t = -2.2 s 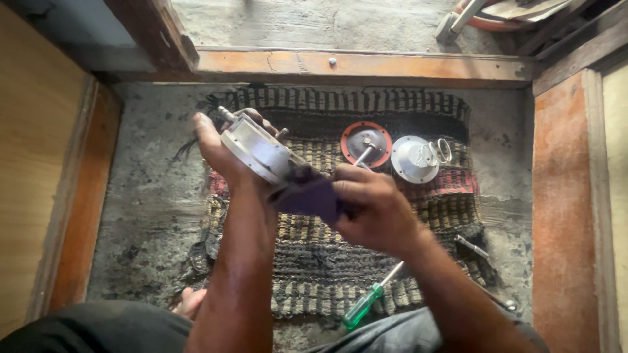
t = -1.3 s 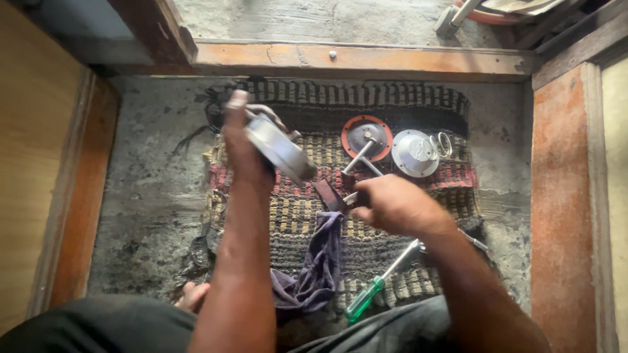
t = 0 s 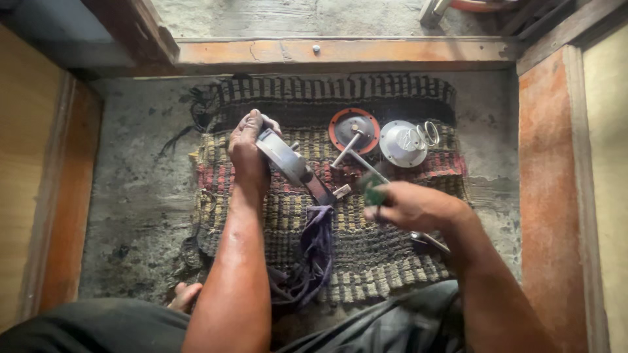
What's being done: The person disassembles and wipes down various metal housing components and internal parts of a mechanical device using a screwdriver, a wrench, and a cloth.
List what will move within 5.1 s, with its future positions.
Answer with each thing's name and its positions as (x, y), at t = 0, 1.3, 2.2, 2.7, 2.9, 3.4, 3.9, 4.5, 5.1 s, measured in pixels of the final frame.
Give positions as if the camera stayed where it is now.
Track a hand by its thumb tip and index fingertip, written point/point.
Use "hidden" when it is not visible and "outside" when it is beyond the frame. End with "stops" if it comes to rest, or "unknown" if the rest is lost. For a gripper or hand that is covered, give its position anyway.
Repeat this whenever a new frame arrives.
round silver metal housing: (283, 157) (299, 165) (292, 163) (288, 158) (289, 160) (288, 159) (290, 160) (286, 160) (277, 149)
green-handled screwdriver: (374, 196) (354, 116) (376, 139) (361, 133) (360, 134) (360, 136) (362, 120) (360, 130) (337, 157)
left hand: (252, 111)/(268, 121) (315, 187)/(292, 131) (315, 181)/(279, 130) (307, 175)/(274, 125) (307, 174)/(273, 124) (311, 172)/(272, 125) (310, 178)/(275, 128) (306, 175)/(272, 126) (237, 123)/(274, 125)
right hand: (365, 210)/(369, 213) (332, 152)/(310, 140) (312, 155)/(315, 149) (302, 166)/(310, 161) (301, 165)/(308, 161) (299, 166)/(310, 164) (301, 135)/(309, 140) (304, 162)/(313, 162) (319, 185)/(338, 168)

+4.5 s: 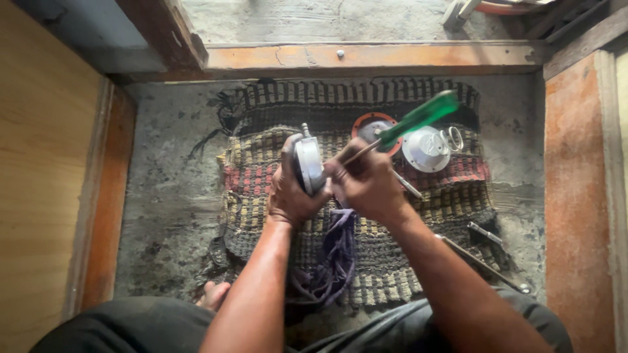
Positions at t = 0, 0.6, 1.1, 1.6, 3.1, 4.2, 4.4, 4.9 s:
round silver metal housing: (309, 165) (302, 155) (305, 144) (335, 153) (349, 159) (351, 160) (336, 152) (338, 155)
green-handled screwdriver: (387, 138) (359, 162) (370, 169) stops
small reddish-brown sandpaper piece: (340, 196) (340, 196) (370, 142) (352, 146) (369, 141) (376, 137) (363, 149) (364, 153)
left hand: (328, 181)/(296, 132) (264, 129)/(298, 130) (282, 110)/(303, 121) (328, 120)/(325, 133) (343, 119)/(342, 134) (348, 117)/(356, 126) (332, 117)/(342, 132) (332, 115)/(345, 135)
right hand: (328, 168)/(336, 168) (340, 190)/(359, 173) (366, 147)/(359, 139) (353, 151)/(350, 129) (358, 140)/(360, 137) (361, 135)/(359, 130) (353, 145)/(352, 137) (350, 150)/(354, 142)

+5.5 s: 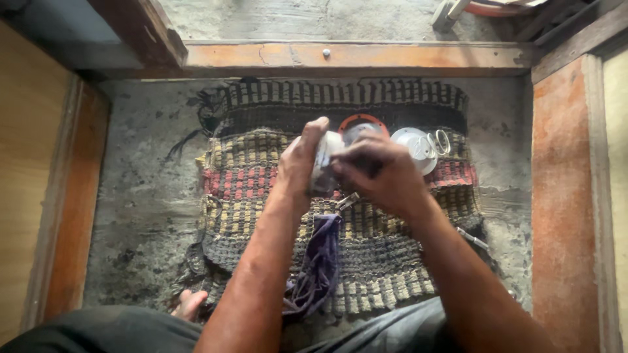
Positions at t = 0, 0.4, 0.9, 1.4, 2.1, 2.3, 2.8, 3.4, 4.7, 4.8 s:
round silver metal housing: (327, 161) (332, 164) (335, 165) (345, 170) (338, 158) (339, 168) (349, 168) (350, 169) (350, 169) (343, 158)
small reddish-brown sandpaper piece: (351, 162) (358, 144) (357, 143) (367, 132) (350, 171) (362, 149) (377, 135) (374, 141) (378, 141) (360, 163)
left hand: (322, 121)/(336, 139) (326, 121)/(341, 137) (329, 122)/(337, 136) (336, 126)/(344, 149) (329, 125)/(343, 145) (336, 124)/(344, 145) (340, 129)/(348, 154) (346, 128)/(348, 141) (345, 133)/(351, 146) (334, 125)/(349, 139)
right hand: (339, 159)/(341, 147) (342, 152)/(344, 142) (340, 147)/(344, 142) (345, 135)/(349, 132) (335, 162)/(343, 159) (343, 162)/(349, 162) (352, 141)/(360, 142) (350, 150)/(355, 152) (355, 153)/(360, 155) (348, 162)/(357, 164)

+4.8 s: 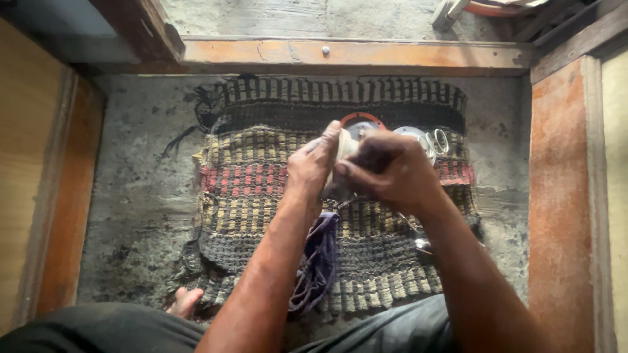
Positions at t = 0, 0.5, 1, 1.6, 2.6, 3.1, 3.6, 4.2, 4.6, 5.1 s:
round silver metal housing: (342, 157) (326, 152) (329, 149) (312, 147) (315, 146) (304, 144) (296, 142) (297, 138) (302, 143) (295, 142)
small reddish-brown sandpaper piece: (359, 162) (346, 138) (335, 150) (331, 156) (336, 155) (326, 158) (322, 157) (324, 154) (320, 162) (323, 162)
left hand: (334, 123)/(348, 138) (296, 115)/(327, 123) (307, 124)/(308, 127) (286, 118)/(297, 123) (283, 116)/(308, 121) (270, 114)/(307, 117) (257, 113)/(295, 116) (257, 114)/(300, 116) (264, 110)/(304, 117) (251, 108)/(294, 111)
right hand: (347, 161)/(357, 163) (352, 142)/(350, 125) (337, 147)/(346, 130) (334, 157)/(343, 141) (330, 158)/(344, 143) (323, 163)/(337, 144) (320, 164)/(332, 147) (325, 169)/(323, 155) (325, 168)/(321, 154) (323, 174)/(317, 167)

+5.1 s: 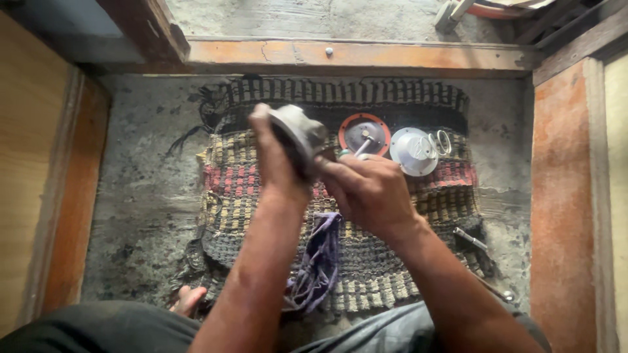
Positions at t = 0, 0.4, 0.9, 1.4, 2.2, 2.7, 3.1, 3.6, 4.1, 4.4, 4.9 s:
round silver metal housing: (296, 139) (278, 133) (309, 122) (318, 131) (287, 140) (360, 163) (305, 149) (302, 148) (334, 159) (324, 151) (280, 141)
purple cloth: (316, 265) (308, 269) (356, 155) (334, 187) (356, 215) (380, 212) (332, 173) (330, 199) (347, 200) (347, 196) (364, 228)
small reddish-brown sandpaper piece: (325, 159) (340, 192) (366, 248) stops
left hand: (253, 105)/(296, 108) (227, 105)/(281, 104) (337, 111)/(308, 105) (279, 101)/(303, 114) (237, 103)/(280, 106) (374, 151)/(372, 137) (275, 112)/(301, 120) (267, 112)/(287, 115) (319, 110)/(336, 118) (300, 114)/(323, 122) (222, 97)/(276, 106)
right hand: (324, 171)/(319, 164) (326, 288)/(324, 257) (367, 156)/(385, 137) (335, 169)/(339, 158) (372, 158)/(366, 148) (378, 130)/(375, 117) (328, 181)/(322, 169) (326, 174)/(322, 162) (348, 156)/(350, 142) (336, 163)/(339, 152) (370, 207)/(365, 189)

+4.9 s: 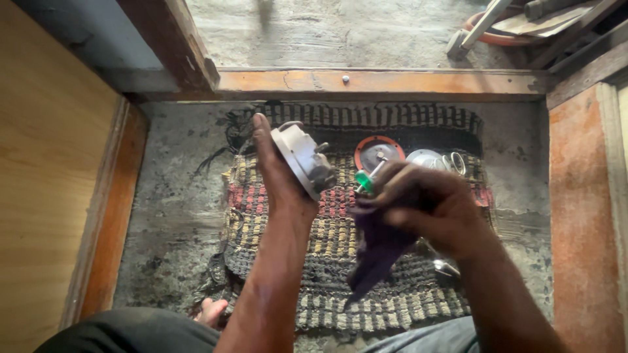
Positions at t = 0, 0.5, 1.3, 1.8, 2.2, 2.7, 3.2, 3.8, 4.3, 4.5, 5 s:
round silver metal housing: (301, 160) (339, 176) (313, 137) (341, 150) (342, 155) (348, 157) (338, 148) (350, 155) (344, 148) (339, 153) (360, 166)
purple cloth: (379, 240) (367, 204) (339, 267) stops
small reddish-brown sandpaper piece: (379, 255) (379, 255) (364, 260) (404, 153) (386, 167) (394, 166) (391, 170) (388, 159) (386, 156) (392, 161) (399, 151)
left hand: (251, 121)/(298, 129) (313, 134)/(330, 136) (294, 117)/(312, 116) (347, 149)/(330, 122) (357, 154)/(334, 125) (362, 159)/(339, 126) (341, 146)/(330, 123) (364, 155)/(344, 127) (357, 153)/(337, 127) (335, 146)/(333, 126) (375, 175)/(356, 134)
right hand: (384, 221)/(379, 204) (363, 190)/(364, 163) (367, 268)/(377, 251) (401, 141)/(397, 152) (375, 177)/(379, 171) (379, 171)/(383, 170) (381, 176)/(383, 175) (377, 162)/(377, 157) (374, 151)/(369, 152) (384, 167)/(388, 165) (386, 147)/(391, 147)

